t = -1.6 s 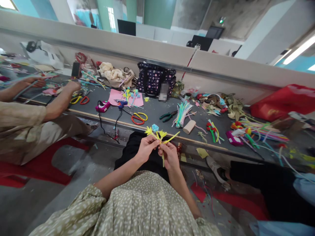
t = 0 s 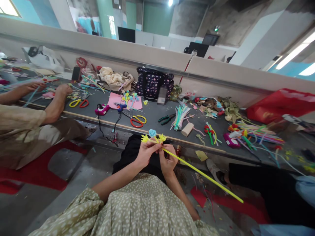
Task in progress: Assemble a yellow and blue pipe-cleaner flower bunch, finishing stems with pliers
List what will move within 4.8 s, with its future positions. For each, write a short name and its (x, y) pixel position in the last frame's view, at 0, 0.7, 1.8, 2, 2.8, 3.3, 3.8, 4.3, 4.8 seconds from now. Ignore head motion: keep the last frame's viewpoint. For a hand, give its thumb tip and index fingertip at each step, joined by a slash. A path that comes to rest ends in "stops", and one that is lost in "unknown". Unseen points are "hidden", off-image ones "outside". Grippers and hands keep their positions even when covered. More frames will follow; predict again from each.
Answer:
yellow and blue pipe-cleaner flower bunch: (154, 140) (164, 146) (168, 148) (168, 148) (165, 140) (160, 139) stops
left hand: (161, 145)/(161, 146) (169, 151)/(166, 153) (171, 154)/(169, 155) (171, 154)/(169, 155) (168, 143)/(167, 145) (166, 143)/(165, 144) (164, 142)/(162, 145) (162, 142)/(163, 144) (162, 144)/(161, 146)
right hand: (161, 149)/(159, 150) (177, 141)/(174, 140) (183, 145)/(181, 148) (183, 146)/(181, 148) (180, 151)/(180, 147) (168, 146)/(166, 146) (165, 144)/(163, 146) (166, 144)/(163, 146) (163, 146)/(162, 147)

